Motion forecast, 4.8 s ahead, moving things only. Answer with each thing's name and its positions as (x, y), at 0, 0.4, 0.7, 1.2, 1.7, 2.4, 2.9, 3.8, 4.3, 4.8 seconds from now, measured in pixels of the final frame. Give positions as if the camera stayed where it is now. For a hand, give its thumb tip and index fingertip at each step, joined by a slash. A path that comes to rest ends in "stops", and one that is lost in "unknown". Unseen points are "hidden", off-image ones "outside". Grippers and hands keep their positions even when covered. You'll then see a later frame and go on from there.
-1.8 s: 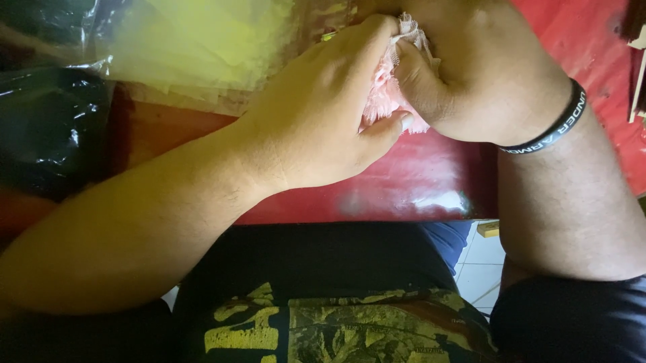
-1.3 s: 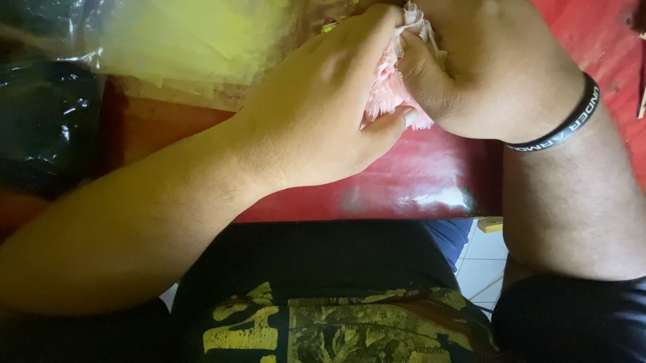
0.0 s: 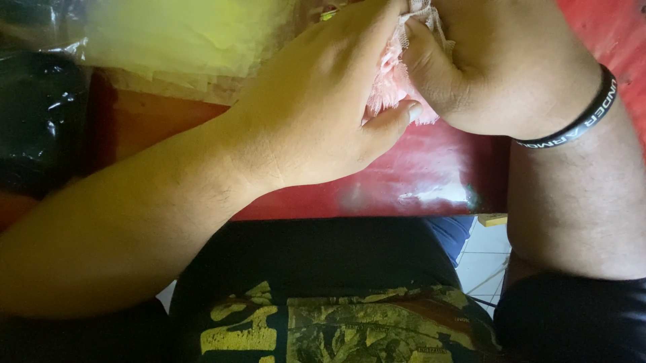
pink ruffled fabric scrunchie: (394, 78) (394, 78) (395, 77) (396, 76) (403, 74) (421, 56) (414, 42) (418, 8) (409, 31) (406, 29)
left hand: (415, 109)/(421, 10) (414, 108)/(419, 15) (414, 107)/(422, 9) (411, 107)/(408, 41) (409, 110)/(401, 51) (386, 90)/(403, 43) (402, 75)/outside (404, 57)/outside (405, 64)/outside (400, 55)/(397, 13)

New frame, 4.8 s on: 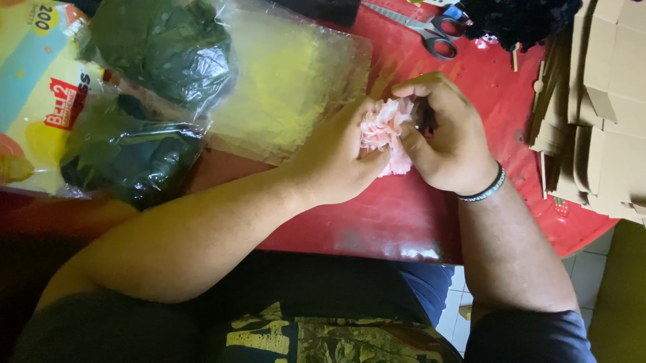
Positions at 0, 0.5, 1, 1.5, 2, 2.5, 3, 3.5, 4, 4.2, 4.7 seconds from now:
pink ruffled fabric scrunchie: (388, 134) (386, 136) (384, 142) (383, 148) (379, 152) stops
left hand: (384, 146)/(382, 126) (386, 154)/(386, 120) (384, 157)/(395, 127) (382, 166)/(388, 137) (386, 166)/(384, 132) (387, 168)/(386, 132) (388, 168)/(386, 134) (388, 168)/(386, 134) (386, 170)/(383, 139) (386, 169)/(383, 138) (382, 173)/(384, 145)
right hand: (406, 125)/(397, 93) (396, 122)/(389, 97) (392, 127)/(385, 101) (387, 136)/(378, 115) (379, 133)/(372, 114) (379, 135)/(372, 119) (380, 136)/(370, 117) (380, 137)/(370, 119) (381, 139)/(371, 119) (382, 138)/(371, 118) (384, 140)/(372, 124)

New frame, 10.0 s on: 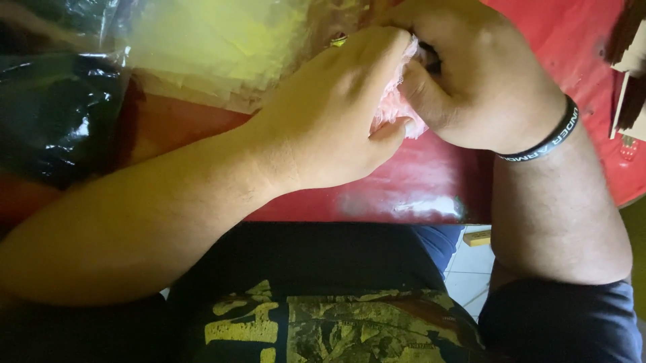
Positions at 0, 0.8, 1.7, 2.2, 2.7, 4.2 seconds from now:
right hand: (389, 51)/(365, 33) (397, 51)/(378, 38) (393, 55)/(378, 36) (395, 52)/(378, 35) (391, 57)/(378, 36) (407, 53)/(384, 42)

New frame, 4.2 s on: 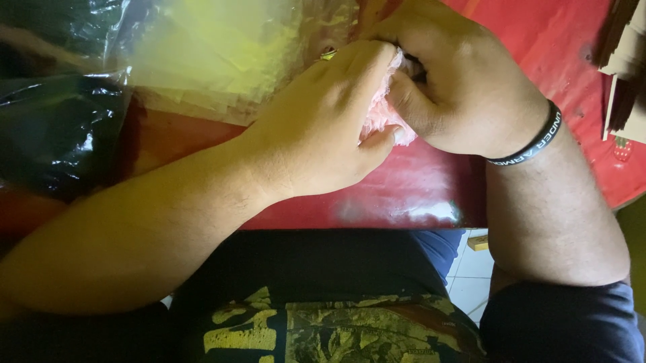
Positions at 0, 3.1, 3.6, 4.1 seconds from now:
left hand: (393, 129)/(393, 73) (399, 130)/(397, 66) (399, 132)/(400, 61) (400, 128)/(394, 74)

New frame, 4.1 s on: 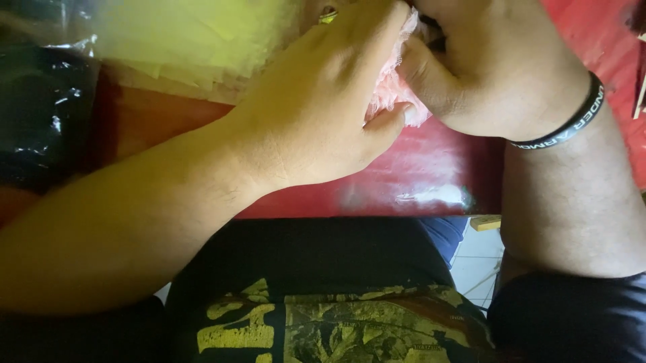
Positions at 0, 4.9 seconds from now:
left hand: (410, 108)/(406, 42) (412, 113)/(420, 36)

